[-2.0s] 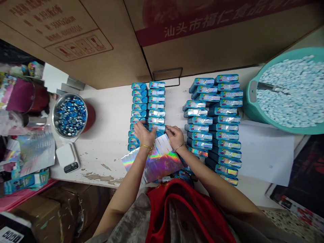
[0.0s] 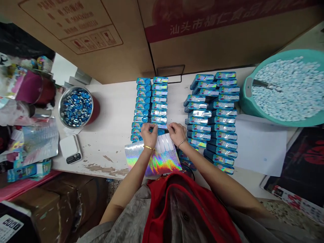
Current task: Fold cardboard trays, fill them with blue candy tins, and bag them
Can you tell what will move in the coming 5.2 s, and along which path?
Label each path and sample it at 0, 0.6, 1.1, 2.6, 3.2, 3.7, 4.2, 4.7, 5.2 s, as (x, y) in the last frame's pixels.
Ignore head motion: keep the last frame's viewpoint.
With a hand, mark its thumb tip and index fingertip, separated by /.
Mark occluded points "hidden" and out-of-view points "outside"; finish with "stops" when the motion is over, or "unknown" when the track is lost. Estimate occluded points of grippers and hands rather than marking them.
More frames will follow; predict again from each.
holographic sticker sheet: (154, 155) (154, 155) (151, 168) (150, 162) (150, 162) (152, 169) (150, 129) (153, 118) (153, 118)
holographic sticker strip: hidden hidden hidden hidden hidden hidden (141, 154) (160, 151) (160, 141)
left hand: (156, 126)/(156, 128) (156, 126)/(148, 122) (150, 147)/(152, 146) (156, 133)/(154, 133) (145, 144)/(144, 141) (144, 156)/(146, 153) (142, 152)/(140, 153) (157, 149)/(154, 152) (156, 140)/(155, 143)
right hand: (168, 127)/(167, 130) (166, 130)/(164, 129) (155, 145)/(155, 144) (167, 134)/(166, 134) (158, 142)/(157, 136) (149, 150)/(150, 153) (149, 114)/(150, 112) (166, 150)/(167, 152) (167, 137)/(168, 141)

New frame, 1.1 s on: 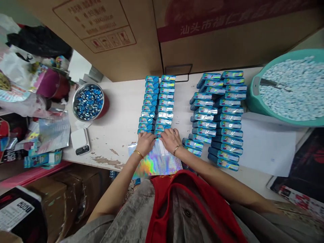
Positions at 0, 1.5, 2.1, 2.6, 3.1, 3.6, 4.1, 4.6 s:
holographic sticker sheet: (156, 158) (155, 155) (155, 155) (156, 162) (156, 123) (159, 113) stops
holographic sticker strip: hidden hidden hidden hidden (148, 141) (165, 143) (165, 133) (165, 134)
left hand: (156, 139)/(157, 139) (161, 127)/(159, 126) (150, 136)/(150, 134) (149, 147)/(152, 145) (149, 140)/(147, 141) (162, 140)/(159, 143) (161, 133)/(161, 135) (161, 132)/(160, 135)
right hand: (160, 138)/(160, 137) (172, 128)/(171, 129) (163, 134)/(163, 129) (154, 142)/(155, 145) (156, 108)/(157, 107) (171, 141)/(172, 145) (172, 131)/(173, 134) (171, 131)/(173, 134)

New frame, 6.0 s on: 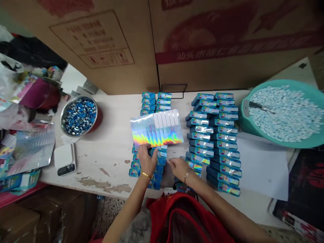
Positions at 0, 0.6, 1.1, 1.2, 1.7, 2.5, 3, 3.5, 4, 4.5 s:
holographic sticker strip: hidden hidden (156, 152) (164, 159) (163, 161) (159, 160) stops
left hand: (156, 146)/(151, 144) (151, 116)/(153, 117) (156, 152)/(152, 154) (158, 158)/(154, 160) (158, 160)/(157, 161) (142, 126)/(144, 121) (148, 123)/(150, 124) (156, 169)/(152, 171) (155, 167)/(151, 166) (149, 158)/(143, 155)
right hand: (168, 157)/(165, 159) (161, 121)/(158, 115) (176, 137)/(170, 136) (178, 152)/(170, 153) (170, 161)/(170, 164) (162, 135)/(161, 127) (157, 126)/(153, 120) (168, 170)/(167, 173) (167, 169)/(167, 172) (165, 168)/(166, 172)

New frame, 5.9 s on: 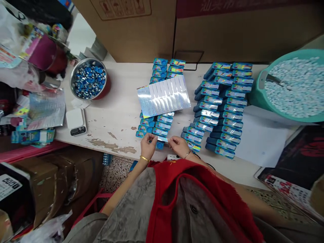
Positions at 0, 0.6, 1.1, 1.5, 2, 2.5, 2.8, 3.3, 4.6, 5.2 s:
row of blue candy tins: (166, 117) (166, 117) (166, 117) (166, 117) (166, 117) (166, 117) (166, 117) (166, 117) (166, 106) (171, 107)
holographic sticker strip: hidden hidden hidden hidden (157, 130) (160, 147) (160, 147) (156, 146) hidden hidden
left hand: (157, 137)/(155, 139) (156, 137)/(145, 130) (139, 90)/(142, 87) (144, 91)/(147, 92) (151, 130)/(147, 133) (154, 146)/(153, 147) (155, 145)/(153, 146) (154, 144)/(144, 140) (171, 129)/(166, 112) (179, 126)/(174, 109)
right hand: (168, 139)/(169, 146) (166, 143)/(164, 145) (152, 100)/(151, 95) (151, 98)/(150, 93) (169, 116)/(162, 120) (166, 147)/(166, 150) (167, 147)/(166, 148) (164, 151)/(163, 154) (163, 73)/(168, 63) (169, 74)/(174, 64)

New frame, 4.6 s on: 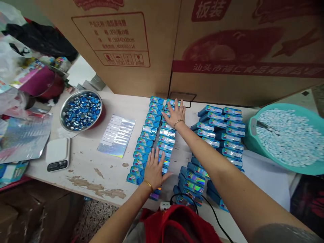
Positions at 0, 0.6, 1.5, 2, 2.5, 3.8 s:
holographic sticker sheet: (116, 136) (116, 136) (116, 136) (116, 136) (116, 139) (200, 156)
row of blue candy tins: (166, 142) (171, 143) (180, 148) (185, 150) (184, 142) (184, 142)
left hand: (172, 176)/(166, 154) (181, 172)/(175, 152) (170, 205)/(168, 189) (168, 202)/(163, 184) (98, 149)/(98, 149) (184, 143)/(184, 144)
right hand: (163, 113)/(168, 103) (170, 114)/(174, 104) (172, 155)/(172, 146) (169, 189)/(167, 173) (130, 174)/(129, 161) (188, 132)/(188, 136)

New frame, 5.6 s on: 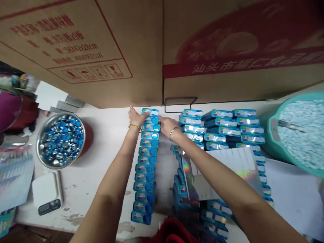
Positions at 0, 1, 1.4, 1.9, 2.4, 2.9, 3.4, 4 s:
holographic sticker sheet: (223, 174) (227, 175) (225, 177) (225, 177) (225, 177) (225, 177) (232, 185) hidden
holographic sticker strip: hidden hidden (177, 157) (155, 124) (152, 122) stops
right hand: (163, 124)/(158, 117) (194, 154)/(191, 153) (193, 158)/(184, 158) (163, 125)/(164, 131) (160, 124)/(158, 122) (191, 142)/(188, 130) (203, 192)/(211, 166) unknown

